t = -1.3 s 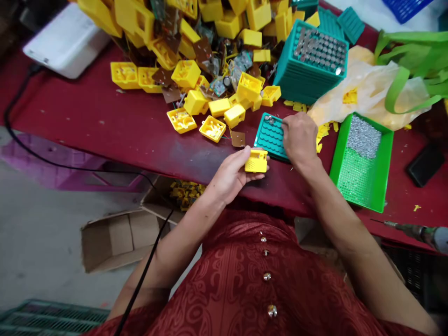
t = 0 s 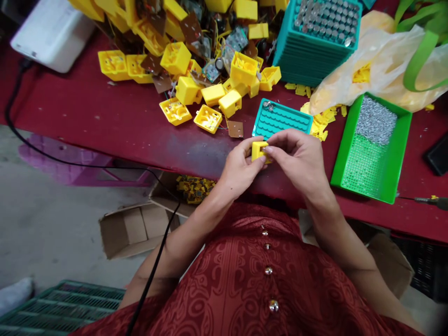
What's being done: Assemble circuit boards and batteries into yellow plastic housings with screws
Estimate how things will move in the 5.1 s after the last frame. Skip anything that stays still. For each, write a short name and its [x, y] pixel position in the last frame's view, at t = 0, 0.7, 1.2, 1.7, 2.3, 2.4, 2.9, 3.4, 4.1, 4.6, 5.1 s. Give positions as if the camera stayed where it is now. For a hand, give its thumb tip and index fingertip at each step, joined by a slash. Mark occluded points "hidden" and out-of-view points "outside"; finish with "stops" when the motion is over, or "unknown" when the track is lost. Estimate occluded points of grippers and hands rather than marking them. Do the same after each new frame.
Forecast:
yellow plastic housing: [260, 151] [253, 155] [255, 149] [263, 151] [275, 161] [280, 165] [282, 168] [284, 156] [286, 165] [288, 166] [289, 170]
small yellow battery cover: hidden hidden hidden hidden hidden hidden [309, 149] [308, 156] [291, 166] [292, 164] [288, 169]
left hand: [270, 157]/[267, 141] [257, 149]/[256, 142] [262, 151]/[257, 136] [268, 160]/[266, 140] [282, 163]/[280, 150] [287, 165]/[283, 152] [292, 170]/[285, 159] [292, 158]/[287, 147] [290, 173]/[293, 155] [296, 163]/[294, 157] [298, 174]/[293, 160]
right hand: [265, 149]/[264, 145] [279, 108]/[273, 108] [269, 136]/[267, 139] [269, 152]/[271, 156] [301, 155]/[303, 157] [296, 161]/[297, 163] [311, 150]/[304, 149] [310, 161]/[308, 165] [294, 165]/[294, 164] [294, 161]/[295, 164] [291, 169]/[291, 164]

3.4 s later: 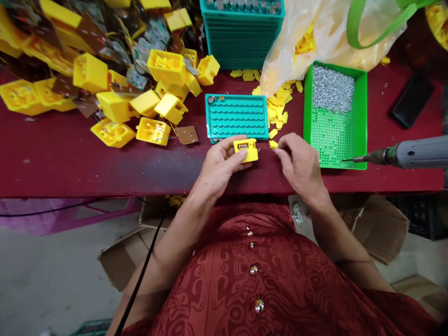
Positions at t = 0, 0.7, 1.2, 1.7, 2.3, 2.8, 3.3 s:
yellow plastic housing: [246, 150] [253, 158] [252, 160] [253, 164] [270, 176] [277, 172] [285, 170]
grey electric screwdriver: [420, 153] [420, 153] [420, 153] [420, 153] [420, 153] [435, 147] [446, 142]
small yellow battery cover: [273, 144] [256, 158] [254, 157] [252, 163] [269, 176] [276, 170] [284, 168]
left hand: [253, 151]/[248, 140] [258, 165]/[258, 146] [257, 155]/[258, 148] [260, 167]/[256, 152] [276, 186]/[274, 168] [290, 176]/[278, 161] [298, 175]/[286, 159]
right hand: [275, 148]/[275, 153] [259, 157]/[259, 156] [255, 154]/[258, 157] [254, 163]/[256, 157] [265, 179]/[270, 172] unknown

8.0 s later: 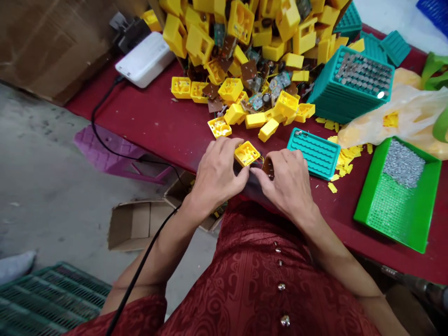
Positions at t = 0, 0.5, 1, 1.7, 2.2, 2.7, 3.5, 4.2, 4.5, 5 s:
yellow plastic housing: [246, 154] [226, 161] [246, 155] [252, 177] [251, 174] [251, 177] [293, 180] [299, 185] [289, 185] [298, 208]
circuit board with wired buzzer: [267, 167] [243, 182] [266, 173] [271, 180] [269, 179] [270, 161] [298, 158] [312, 167] [312, 170] [312, 185]
left hand: [242, 163]/[244, 144] [226, 171]/[226, 150] [240, 168]/[249, 139] [255, 189]/[258, 164] [256, 161]/[252, 168] [244, 167]/[264, 173] [298, 181]/[299, 166] [312, 192]/[309, 175] [311, 192]/[300, 174] [321, 219]/[308, 198]
right hand: [252, 169]/[265, 167] [263, 163]/[255, 159] [291, 166]/[284, 163] [294, 189]/[292, 184] [289, 183]/[286, 186] [279, 121]/[281, 129] [300, 184]/[298, 181] [304, 191]/[298, 200] [330, 194]/[320, 188] [326, 172]/[304, 188]

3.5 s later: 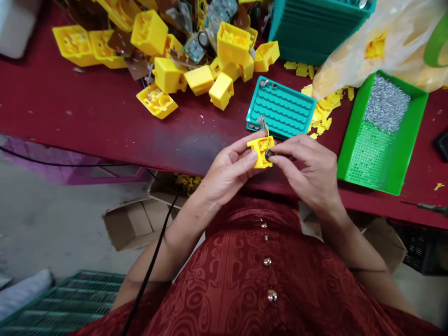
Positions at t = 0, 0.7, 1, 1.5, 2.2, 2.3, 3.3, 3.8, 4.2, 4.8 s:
yellow plastic housing: [260, 152] [268, 157] [259, 159] [272, 183] [253, 171] [252, 168] [258, 171] [261, 167] [263, 166] [264, 164]
circuit board with wired buzzer: [262, 124] [282, 131] [281, 136] [284, 154] [275, 147] [272, 149] [264, 174] [266, 170] [267, 172] [266, 167]
left hand: [263, 153]/[265, 134] [279, 163]/[278, 143] [281, 163]/[270, 143] [294, 191]/[281, 170] [269, 175]/[262, 159] [267, 174]/[260, 157] [256, 171]/[269, 153] [269, 184]/[271, 151] [273, 185]/[275, 148] [279, 170]/[276, 148]
right hand: [270, 156]/[266, 152] [276, 162]/[272, 173] [300, 161]/[290, 156] [294, 136]/[278, 158] [272, 140]/[278, 131] [270, 145]/[275, 139] [272, 170]/[264, 174] [276, 167]/[270, 168] [276, 169]/[269, 170] [274, 163]/[265, 165]

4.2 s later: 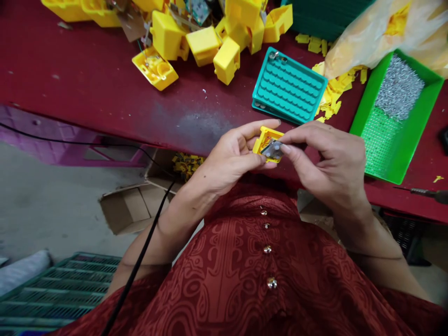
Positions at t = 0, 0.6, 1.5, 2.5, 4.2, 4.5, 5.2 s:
yellow plastic housing: [268, 145] [270, 143] [281, 149] [284, 154] [321, 158] [322, 157] [327, 157]
grey electric screwdriver: [438, 196] [438, 196] [438, 196] [438, 196] hidden outside outside
circuit board with wired buzzer: [273, 149] [272, 146] [283, 148] [285, 154] [322, 158] [322, 157] [327, 157]
left hand: [278, 164]/[282, 127] [285, 148]/[282, 127] [293, 146]/[288, 128] [294, 153]/[290, 134] [334, 157]/[327, 147] [334, 157]/[326, 146] [337, 157]/[334, 146]
right hand: [283, 145]/[275, 147] [281, 141]/[270, 143] [293, 148]/[292, 145] [294, 152]/[295, 153] [424, 141]/outside outside outside

